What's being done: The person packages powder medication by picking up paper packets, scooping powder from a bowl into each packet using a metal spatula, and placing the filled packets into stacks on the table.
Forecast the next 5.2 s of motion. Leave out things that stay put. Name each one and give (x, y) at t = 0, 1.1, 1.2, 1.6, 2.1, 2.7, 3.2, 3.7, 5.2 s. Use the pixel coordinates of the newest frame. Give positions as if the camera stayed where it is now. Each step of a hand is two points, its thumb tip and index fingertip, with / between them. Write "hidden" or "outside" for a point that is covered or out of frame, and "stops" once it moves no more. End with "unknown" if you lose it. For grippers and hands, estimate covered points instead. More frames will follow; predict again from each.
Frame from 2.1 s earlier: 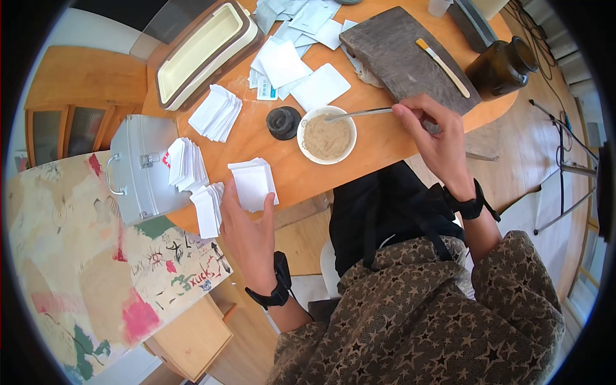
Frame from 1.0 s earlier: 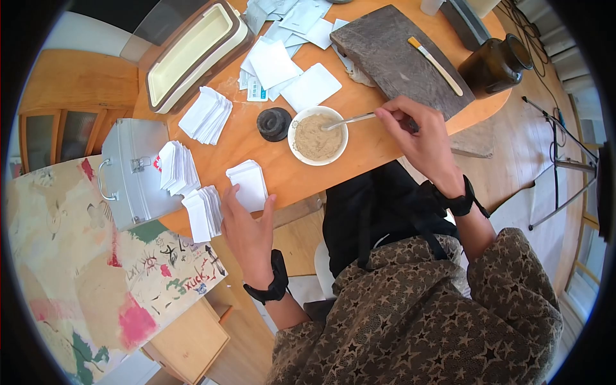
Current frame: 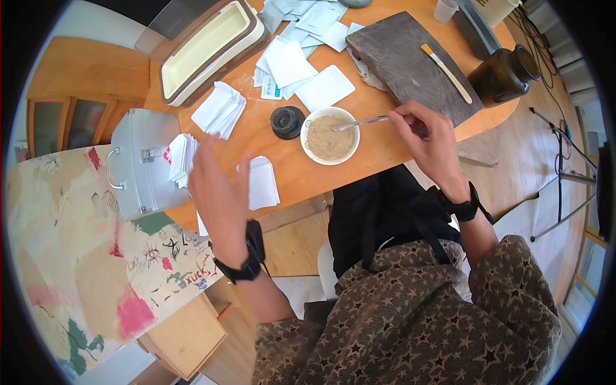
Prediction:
metal spatula: (366, 121) (372, 120) (370, 118) (353, 121) (354, 128) (345, 142) (341, 133) (359, 125) (364, 123)
white paper packet: (216, 108) (211, 102) (223, 108) (289, 150) (297, 156) (300, 155) (280, 163) (255, 182) (258, 183)
left hand: (246, 155)/(216, 136) (221, 114)/(196, 93) (238, 123)/(208, 98) (300, 167)/(268, 133) (309, 177)/(275, 140) (316, 175)/(279, 140) (298, 179)/(259, 151) (274, 189)/(237, 176) (252, 160)/(219, 144)
right hand: (390, 118)/(397, 118) (399, 118)/(405, 119) (401, 115)/(406, 116) (389, 117)/(396, 119) (385, 122)/(392, 125) (366, 145)/(371, 139) (372, 136)/(377, 129) (387, 123)/(394, 122) (389, 121)/(396, 120)

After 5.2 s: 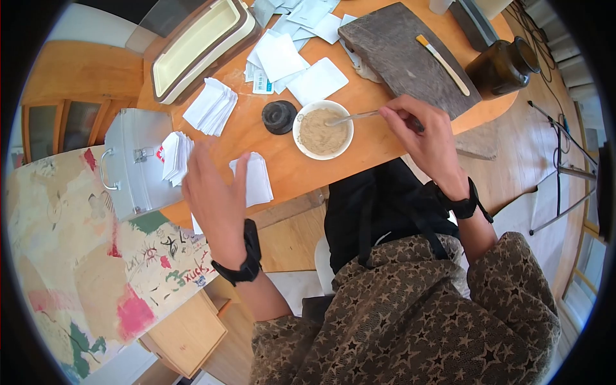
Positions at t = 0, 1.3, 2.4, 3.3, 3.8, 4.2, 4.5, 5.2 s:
metal spatula: (357, 116) (364, 114) (346, 116) (350, 104) (348, 102) (330, 122) (329, 120) (340, 95)
white paper packet: (207, 105) (201, 95) (293, 145) (313, 131) (320, 113) (313, 112) (309, 105) (240, 151)
left hand: (243, 156)/(209, 141) (211, 107)/(187, 90) (301, 172)/(270, 130) (312, 159)/(279, 117) (320, 143)/(286, 102) (321, 139)/(271, 111) (320, 135)/(266, 109) (255, 172)/(207, 161)
right hand: (384, 114)/(390, 113) (392, 111)/(398, 111) (378, 112)/(386, 115) (382, 98)/(390, 101) (381, 98)/(388, 98) (363, 122)/(371, 119) (370, 117)/(376, 116) (379, 80)/(387, 79)

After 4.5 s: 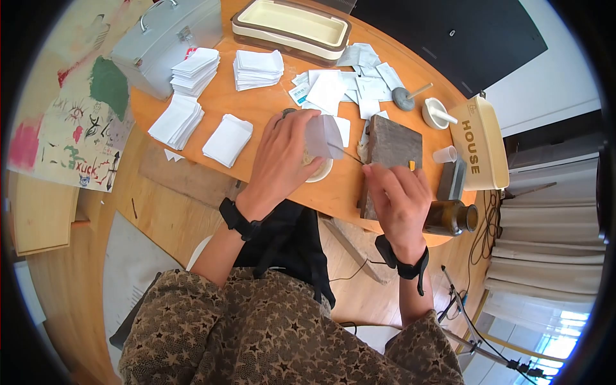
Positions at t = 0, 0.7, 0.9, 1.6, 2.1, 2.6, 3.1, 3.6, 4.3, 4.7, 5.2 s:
metal spatula: (347, 154) (359, 148) (353, 156) (342, 157) (341, 156) (344, 158) (348, 163) (349, 163) (361, 157) (349, 157) (352, 158)
white paper packet: (322, 137) (247, 116) (233, 128) (234, 136) (235, 134) (228, 141) stops
white paper packet: (258, 63) (258, 63) (258, 63) (258, 63) (258, 63) (258, 63) (266, 62) (266, 61) (288, 114) (305, 151) (311, 155)
left hand: (317, 158)/(315, 113) (250, 138)/(234, 96) (235, 148)/(219, 108) (237, 153)/(222, 117) (237, 145)/(226, 112) (256, 69)/(257, 45) (262, 72)/(257, 46) (260, 73)/(256, 48) (278, 134)/(277, 94) (293, 172)/(295, 128) (293, 175)/(299, 132)
right hand: (368, 172)/(375, 174) (386, 161)/(389, 164) (378, 165)/(379, 168) (363, 161)/(366, 168) (362, 161)/(366, 166) (368, 164)/(371, 171) (374, 169)/(376, 174) (373, 170)/(376, 175) (390, 169)/(391, 174) (380, 169)/(382, 173) unknown

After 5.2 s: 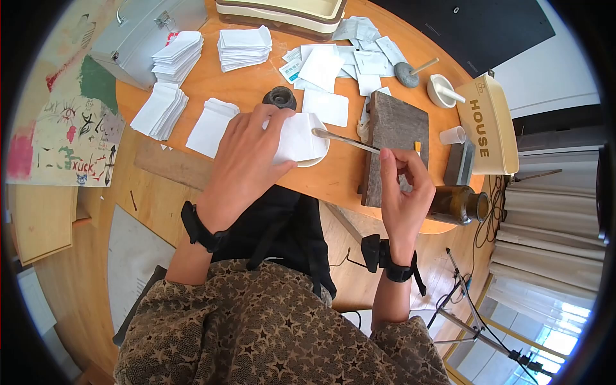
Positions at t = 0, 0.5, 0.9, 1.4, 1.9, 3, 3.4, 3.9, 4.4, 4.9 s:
metal spatula: (349, 139) (353, 139) (357, 136) (359, 136) (350, 140) (356, 138) (350, 143) (342, 146) (336, 146) (334, 144)
white paper packet: (302, 138) (304, 138) (309, 139) (314, 136) (322, 131) (217, 116) (219, 118) (215, 124) (209, 123) (209, 123)
left hand: (284, 160)/(287, 112) (285, 161)/(291, 114) (288, 164)/(297, 117) (293, 160)/(304, 111) (305, 153)/(317, 107) (216, 139)/(198, 104) (219, 145)/(201, 109) (202, 169)/(197, 119) (201, 156)/(196, 116) (198, 157)/(193, 110)

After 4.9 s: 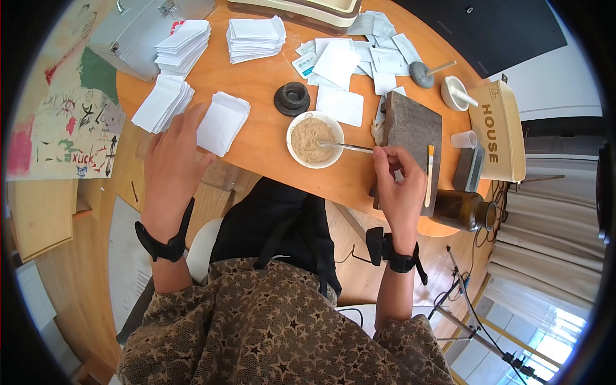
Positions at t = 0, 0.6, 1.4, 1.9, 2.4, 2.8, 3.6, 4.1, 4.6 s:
metal spatula: (350, 147) (355, 146) (361, 155) (366, 153) (383, 143) (374, 141) (369, 145) (386, 137) (369, 145)
white paper packet: (256, 30) (256, 30) (264, 29) (273, 21) (310, 121) (321, 131) (348, 125) (287, 94) (218, 118)
left hand: (205, 156)/(201, 106) (243, 68)/(247, 33) (255, 43)/(254, 12) (257, 40)/(261, 8) (291, 143)/(297, 94) (299, 154)/(310, 102) (323, 149)/(338, 98) (275, 125)/(265, 73) (219, 133)/(202, 94)
right hand: (377, 151)/(381, 156) (383, 152)/(387, 159) (389, 161)/(391, 167) (395, 161)/(396, 166) (421, 162)/(420, 168) (410, 156)/(410, 162) (394, 163)/(398, 161) (417, 160)/(419, 161) (399, 161)/(403, 163)

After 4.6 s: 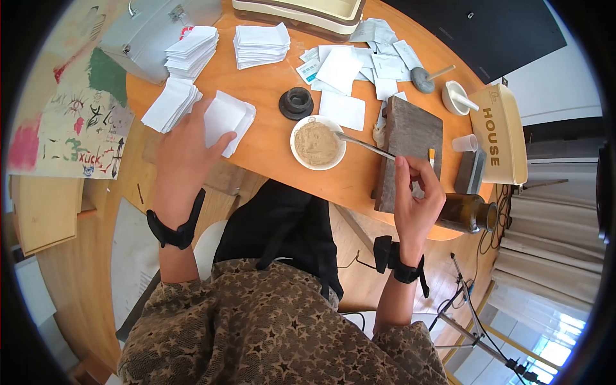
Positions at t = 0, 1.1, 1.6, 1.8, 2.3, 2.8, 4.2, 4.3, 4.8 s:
metal spatula: (369, 146) (358, 142) (356, 140) (355, 139) (358, 140) (360, 145) (383, 141) (382, 140) (370, 142)
white paper packet: (261, 38) (261, 38) (261, 38) (261, 38) (261, 38) (271, 38) (296, 93) (301, 114) (316, 131)
left hand: (225, 134)/(210, 97) (222, 161)/(213, 119) (221, 158)/(213, 114) (220, 159)/(214, 110) (235, 122)/(236, 74) (270, 47)/(271, 18) (278, 111)/(285, 68) (283, 132)/(290, 87) (296, 155)/(304, 106)
right hand: (398, 161)/(402, 164) (384, 150)/(386, 155) (380, 146)/(383, 150) (381, 146)/(383, 150) (383, 147)/(386, 153) (388, 153)/(390, 160) (414, 157)/(414, 161) (416, 158)/(416, 162) (403, 156)/(405, 160)

